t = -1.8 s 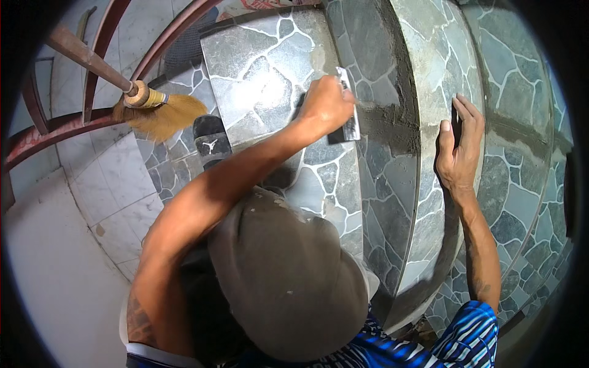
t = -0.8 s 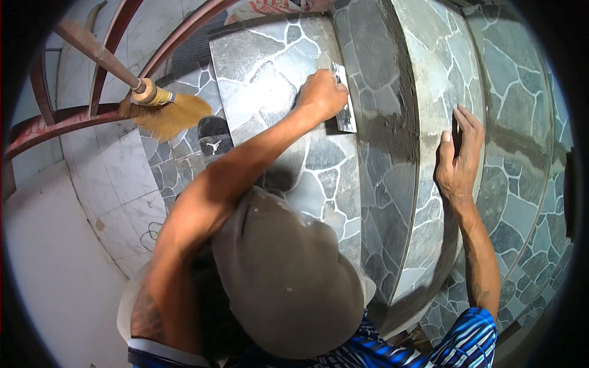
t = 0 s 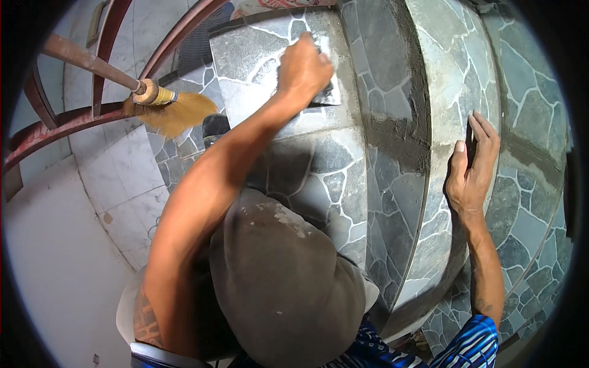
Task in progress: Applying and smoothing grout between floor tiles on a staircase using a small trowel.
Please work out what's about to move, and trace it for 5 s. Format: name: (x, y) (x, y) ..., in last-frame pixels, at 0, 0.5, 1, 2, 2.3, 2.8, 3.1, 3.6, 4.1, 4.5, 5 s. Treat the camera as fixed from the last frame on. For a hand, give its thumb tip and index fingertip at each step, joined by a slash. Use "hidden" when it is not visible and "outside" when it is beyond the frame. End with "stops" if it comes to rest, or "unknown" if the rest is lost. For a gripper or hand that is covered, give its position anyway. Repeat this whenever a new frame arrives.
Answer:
small metal trowel: (326, 72) (337, 63) (318, 56) (327, 36) (331, 29) (327, 61) (326, 70) (331, 62) (337, 83) (335, 91) (323, 102)
left hand: (322, 56)/(311, 44) (330, 47)/(319, 40) (317, 36)/(306, 30) (322, 7)/(315, 5) (322, 1)/outside (326, 42)/(318, 38) (323, 52)/(314, 46) (326, 45)/(315, 35) (329, 65)/(321, 54) (328, 77)/(320, 65) (327, 84)/(314, 76)

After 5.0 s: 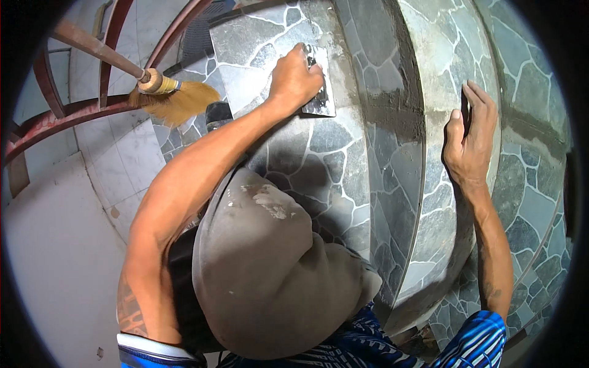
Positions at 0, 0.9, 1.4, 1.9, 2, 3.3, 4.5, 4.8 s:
small metal trowel: (320, 83) (332, 82) (340, 88) (325, 91) (335, 86) (298, 104) (325, 109) (311, 103)
left hand: (323, 65)/(310, 58) (331, 66)/(320, 47) (335, 72)/(323, 55) (326, 69)/(318, 60) (330, 67)/(322, 59) (302, 83)/(292, 81) (327, 88)/(324, 81) (328, 87)/(314, 83)

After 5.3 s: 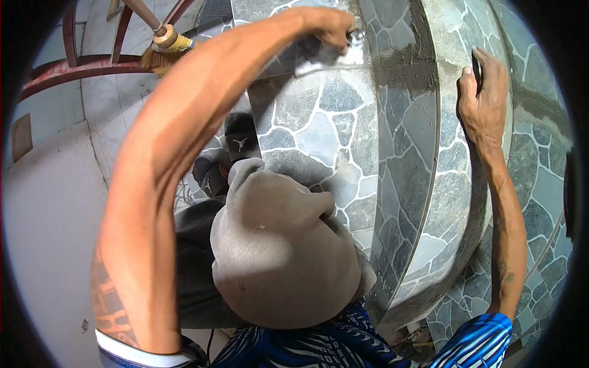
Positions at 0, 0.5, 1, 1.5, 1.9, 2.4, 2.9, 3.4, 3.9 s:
small metal trowel: (331, 53) (322, 50) (349, 73) (348, 83) (356, 86) (354, 81) (366, 81) (357, 76) (405, 142)
left hand: (352, 50)/(343, 45) (335, 44)/(325, 44) (348, 54)/(337, 54) (345, 66)/(340, 73) (355, 68)/(350, 72) (351, 60)/(344, 63) (359, 61)/(352, 57) (355, 57)/(348, 56) (408, 78)/(394, 60)

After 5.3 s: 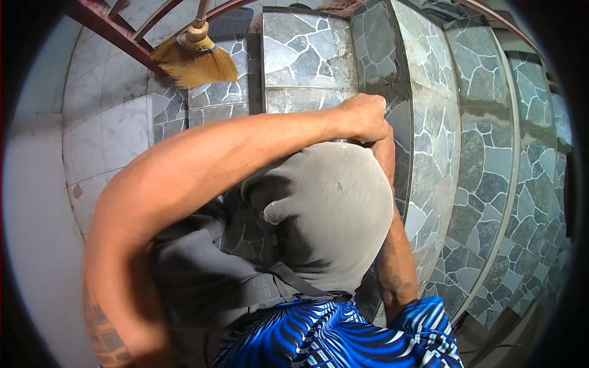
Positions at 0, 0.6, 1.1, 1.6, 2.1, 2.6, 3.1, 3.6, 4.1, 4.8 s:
small metal trowel: (384, 115) (391, 123) (383, 116) (379, 102) (385, 97) (390, 94) (388, 78) (396, 102) (409, 119) (398, 105)
left hand: (378, 122)/(369, 118) (389, 138)/(387, 109) (388, 135)/(391, 112) (386, 123)/(395, 100) (390, 123)/(398, 104) (395, 121)/(405, 99) (399, 109)/(407, 89) (407, 129)/(402, 104) (406, 139)/(400, 117) (306, 54)/(296, 60)
right hand: (348, 135)/(365, 121) (363, 130)/(370, 131) (329, 159)/(344, 145) (299, 181)/(311, 142) (330, 109)/(293, 101) (307, 172)/(320, 158) (293, 174)/(312, 152) (330, 128)/(318, 130) (387, 126)/(385, 125) (381, 110)/(392, 111)

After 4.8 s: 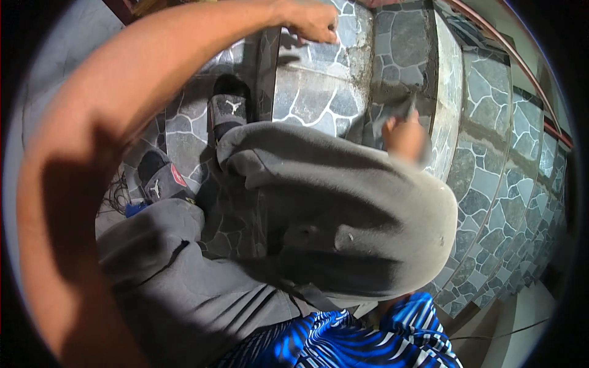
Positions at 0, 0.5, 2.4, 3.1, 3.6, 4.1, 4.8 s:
small metal trowel: (410, 112) (388, 124) (376, 110) (378, 108) (375, 105) (376, 110) (382, 114)
left hand: (335, 38)/(319, 41) (316, 35)/(311, 35) (302, 28)/(296, 29) unknown
right hand: (392, 113)/(401, 115) (386, 117)/(394, 118) (377, 107)/(388, 108) (382, 102)/(387, 96) (384, 103)/(392, 97) (387, 110)/(396, 102) (390, 112)/(395, 107)

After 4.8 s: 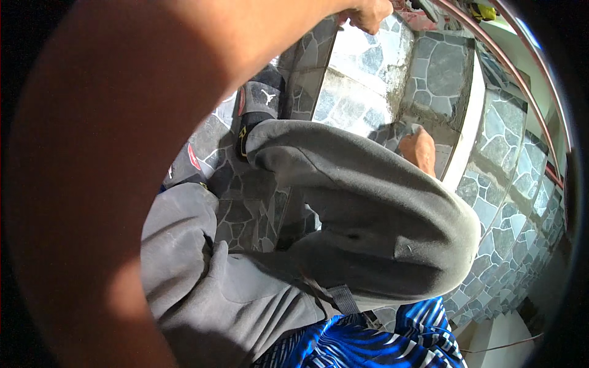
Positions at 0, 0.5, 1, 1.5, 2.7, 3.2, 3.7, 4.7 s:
small metal trowel: (409, 136) (399, 131) (397, 121) (402, 125) (406, 127) (401, 131) (402, 141) (400, 128)
left hand: (364, 25)/(358, 23) (362, 27)/(354, 26) (355, 26)/(348, 26) (358, 27)/(352, 29) (357, 28)/(352, 30) (366, 37)/(360, 36) (360, 37)/(353, 37) (362, 31)/(357, 31)
right hand: (417, 136)/(422, 132) (402, 129)/(408, 124) (401, 119)/(407, 116) (401, 120)/(410, 116) (410, 124)/(415, 120) (420, 137)/(427, 133) (407, 142)/(412, 141) (403, 129)/(408, 125)

